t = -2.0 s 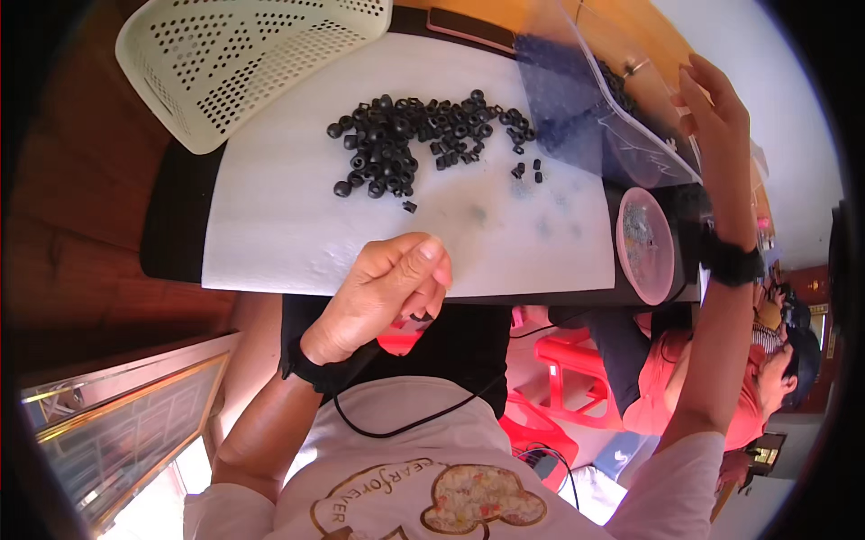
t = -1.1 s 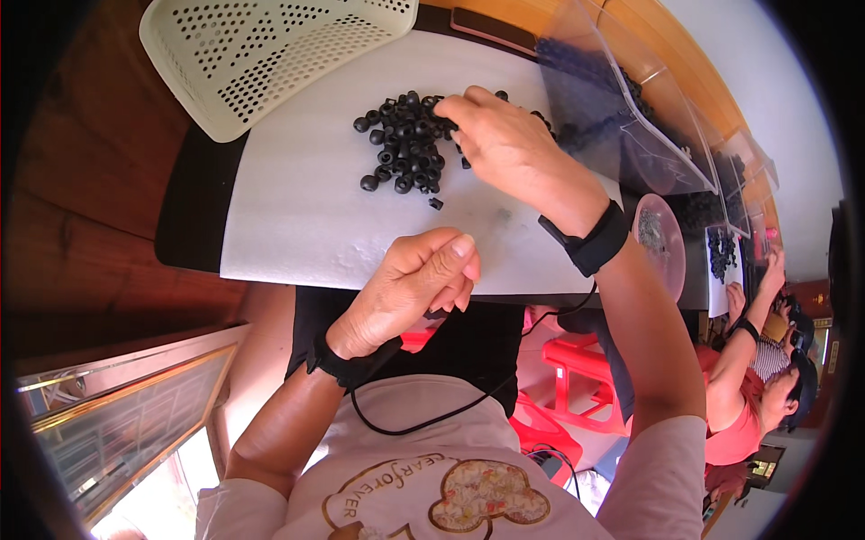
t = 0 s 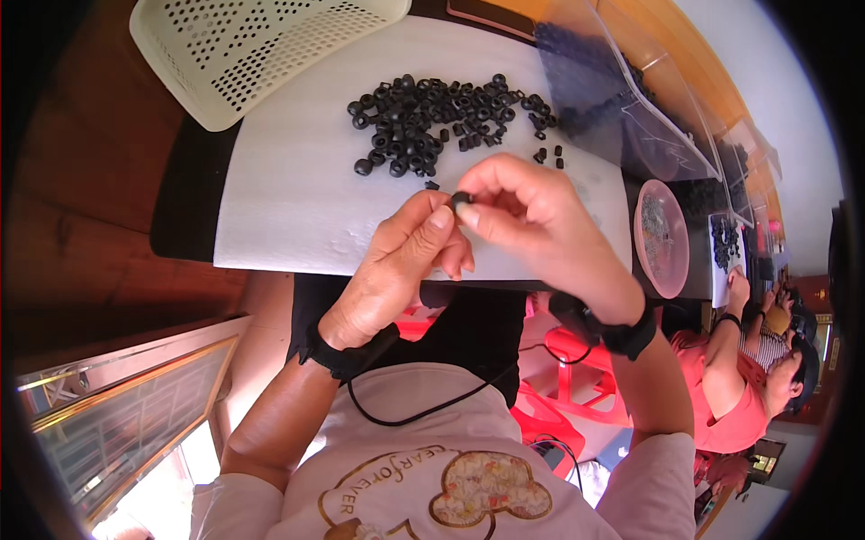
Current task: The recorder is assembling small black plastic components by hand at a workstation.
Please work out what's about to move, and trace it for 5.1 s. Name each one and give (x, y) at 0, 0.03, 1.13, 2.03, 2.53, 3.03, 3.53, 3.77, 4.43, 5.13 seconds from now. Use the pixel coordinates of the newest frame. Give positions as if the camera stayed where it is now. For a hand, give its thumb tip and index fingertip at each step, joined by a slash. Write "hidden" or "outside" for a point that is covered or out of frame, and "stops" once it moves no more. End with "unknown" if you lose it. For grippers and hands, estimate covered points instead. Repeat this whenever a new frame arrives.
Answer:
round black plastic shell: (461, 201) (462, 205) (462, 228) (459, 217) (461, 219) (462, 222) (460, 223) (460, 222) (461, 234) (461, 247)
small black plastic insert: (541, 155) (541, 155) (541, 155) (541, 155) (541, 155) (541, 155) (533, 155) (529, 154) (481, 226) (479, 251)
left hand: (445, 204)/(472, 228) (446, 204)/(471, 228) (446, 208)/(462, 249) (440, 198)/(467, 233) (443, 200)/(466, 239) (445, 203)/(464, 239) (446, 203)/(461, 247) (444, 202)/(462, 245) (445, 214)/(462, 255) (445, 220)/(463, 264)
right hand: (472, 206)/(468, 196) (471, 210)/(465, 203) (580, 176)/(582, 174) (472, 210)/(467, 205) (480, 253)/(474, 214) (563, 156)/(558, 153) (556, 151)/(555, 144) (537, 154)/(535, 145) (499, 233)/(492, 225) (490, 256)/(492, 244)

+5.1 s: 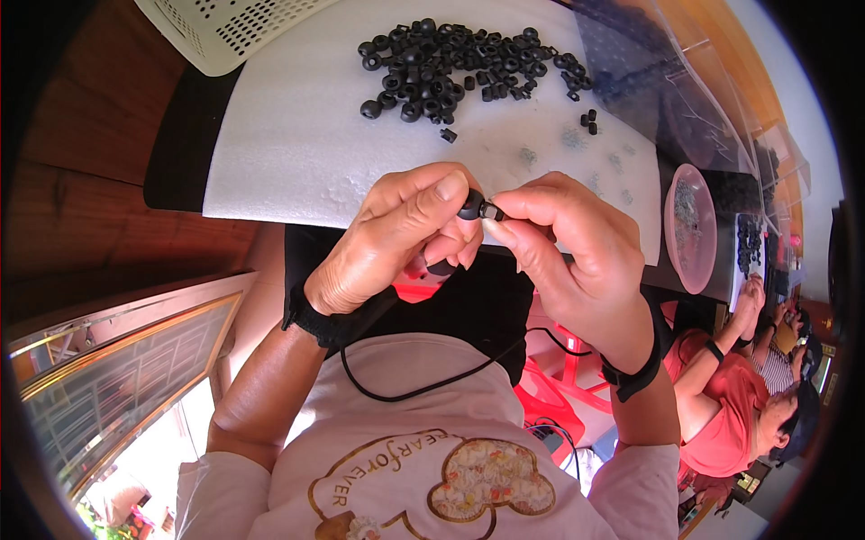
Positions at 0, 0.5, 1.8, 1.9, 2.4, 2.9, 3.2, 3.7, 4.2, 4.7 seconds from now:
round black plastic shell: (470, 205) (474, 213) (482, 183) (480, 181) (563, 169) hidden hidden hidden hidden hidden
round black plastic shell: hidden hidden hidden hidden hidden hidden (443, 89) (470, 173) (467, 180) (472, 187)
left hand: (453, 172)/(472, 226) (460, 177)/(476, 230) (466, 148)/(466, 231) (467, 147)/(465, 230) (462, 160)/(478, 241) (473, 169)/(480, 234) (474, 165)/(485, 231) (446, 141)/(485, 171) (450, 157)/(472, 192) (459, 160)/(473, 197)
right hand: (505, 219)/(508, 204) (498, 234)/(507, 217) (481, 187)/(468, 185) (480, 184)/(466, 183) (566, 182)/(571, 144) (597, 80)/(580, 45) (452, 99)/(465, 83) (475, 185)/(475, 173) (541, 162)/(540, 145) (600, 154)/(599, 149)

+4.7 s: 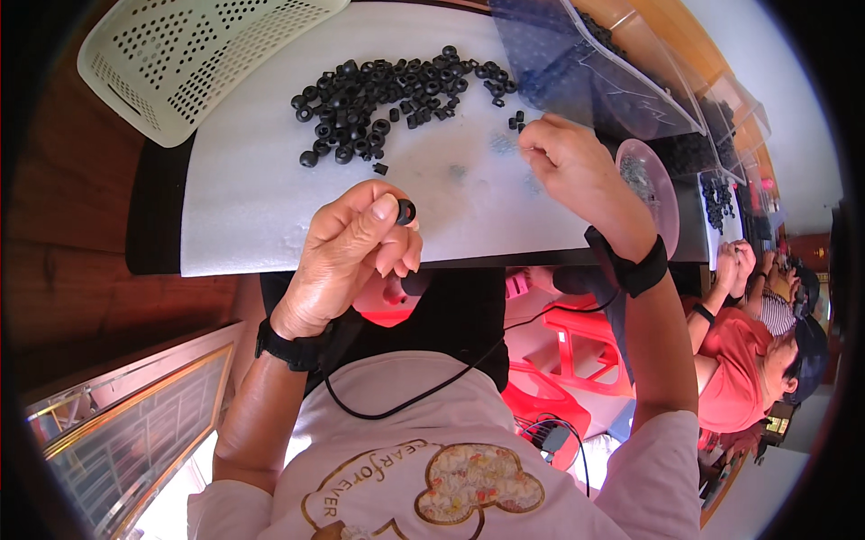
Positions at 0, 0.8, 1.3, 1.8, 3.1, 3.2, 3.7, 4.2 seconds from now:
round black plastic shell: (404, 212) (408, 202) (407, 204) (401, 198) (393, 190) (396, 191) (393, 204) (395, 211)
tiny metal spring: hidden hidden (484, 140) hidden (397, 190) (400, 190) (398, 203) (400, 210)
small black plastic insert: (395, 115) (395, 115) (395, 115) (395, 115) (395, 115) (395, 115) (414, 140) (440, 175)
left hand: (385, 191)/(409, 220) (391, 182)/(413, 212) (392, 185)/(411, 211) (380, 180)/(410, 208) (367, 173)/(406, 197) (370, 174)/(407, 201) (370, 183)/(404, 210) (374, 185)/(404, 217)
right hand: (535, 151)/(533, 147) (515, 139)/(514, 132) (498, 142)/(488, 132) (454, 134)/(453, 130) (442, 178)/(420, 151) (449, 133)/(430, 113) (411, 126)/(409, 123) (456, 178)/(451, 168)

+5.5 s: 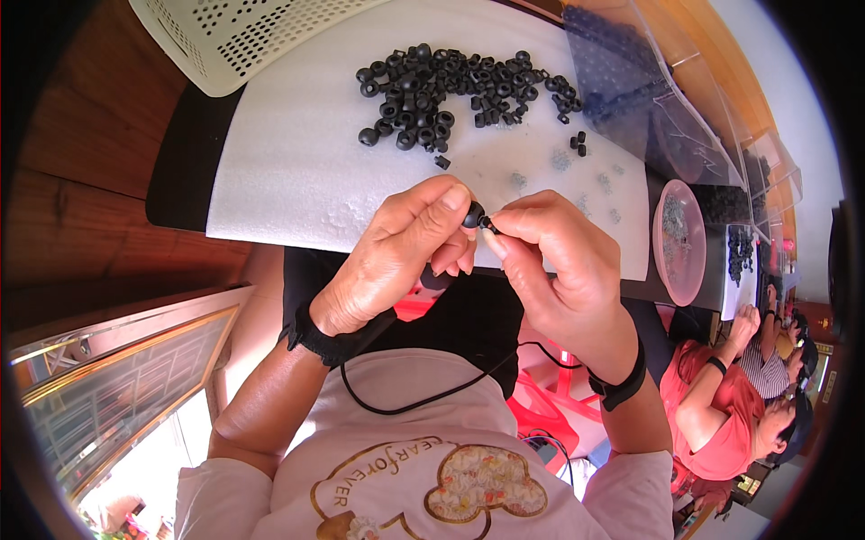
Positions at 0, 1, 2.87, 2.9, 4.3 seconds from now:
right hand: (504, 232)/(505, 225) (470, 212)/(462, 214) (734, 83)/(743, 49) (710, 82)/(714, 49) (484, 188)/(484, 168)

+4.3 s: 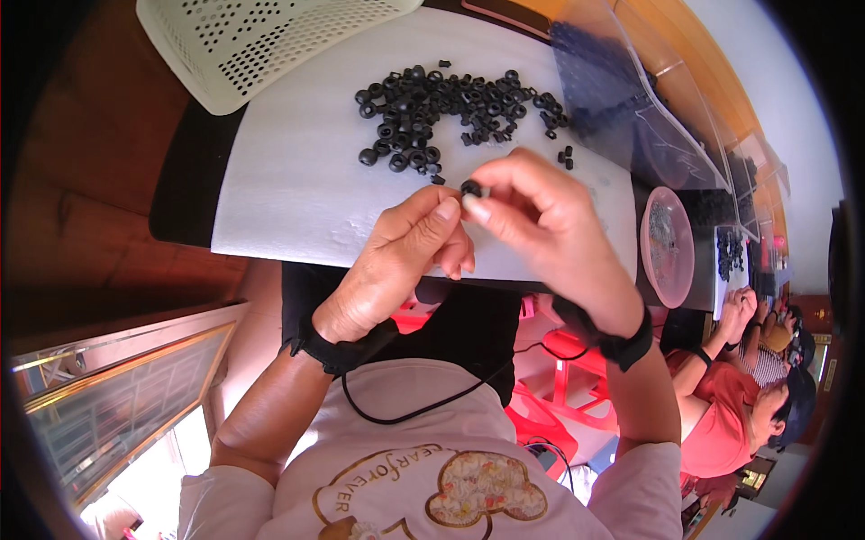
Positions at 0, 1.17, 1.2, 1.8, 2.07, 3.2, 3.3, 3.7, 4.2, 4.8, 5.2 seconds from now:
round black plastic shell: (472, 190) (453, 223) (453, 222) (450, 207) (447, 204) (466, 220) (463, 218) (463, 219) (457, 222) (457, 231) (464, 245)
tiny metal spring: hidden hidden hidden (454, 200) (458, 203) (470, 218) (468, 217) (467, 218) (461, 220) (463, 228) hidden
small black plastic insert: (466, 138) (466, 138) (466, 138) (466, 138) (466, 138) (466, 138) (466, 138) (472, 156) (481, 185) (494, 231) (494, 254)
left hand: (450, 198)/(473, 234) (439, 219)/(455, 239) (439, 218)/(455, 237) (426, 193)/(452, 232) (426, 194)/(451, 233) (446, 202)/(469, 223) (445, 199)/(468, 221) (444, 197)/(468, 217) (439, 200)/(463, 220) (442, 211)/(464, 234) (455, 225)/(468, 250)
right hand: (480, 204)/(479, 185) (509, 146)/(508, 145) (508, 145)/(508, 143) (472, 199)/(468, 208) (473, 208)/(462, 192) (502, 185)/(490, 166) (503, 150)/(495, 139) (488, 152)/(474, 143) (492, 164)/(487, 156) (508, 241)/(502, 224) (509, 261)/(505, 248)

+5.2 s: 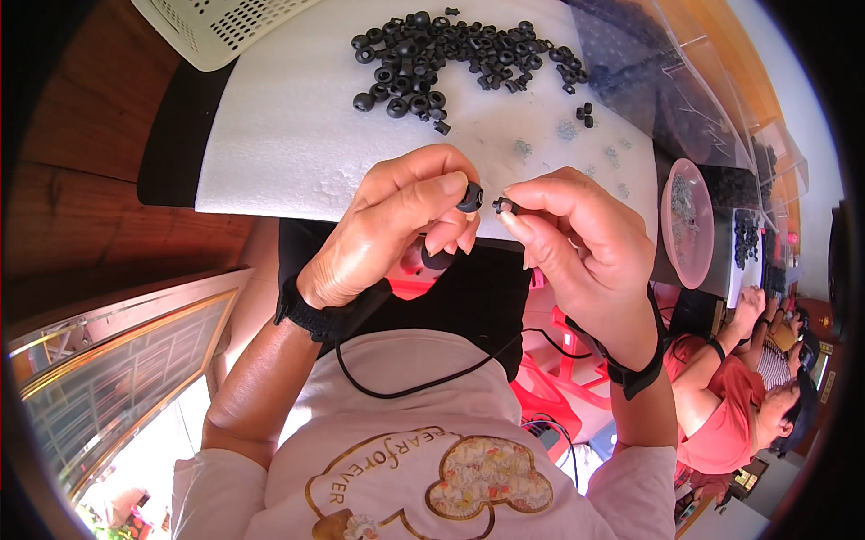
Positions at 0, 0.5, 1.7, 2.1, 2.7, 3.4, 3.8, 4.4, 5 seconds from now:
round black plastic shell: (470, 197) (475, 209) (472, 202) (472, 190) (469, 173) hidden hidden hidden hidden
left hand: (459, 173)/(475, 203) (467, 182)/(481, 211) (458, 159)/(469, 229) (462, 144)/(468, 222) (452, 131)/(465, 207) (467, 155)/(479, 216) (473, 160)/(484, 216) (470, 159)/(481, 215) (465, 151)/(478, 208)
right hand: (522, 217)/(517, 201) (497, 233)/(507, 213) (482, 202)/(482, 201) (477, 188)/(472, 194) (464, 186)/(470, 165) (636, 39)/(632, 11) (448, 77)/(422, 62) (457, 76)/(437, 64) (431, 71)/(446, 68)

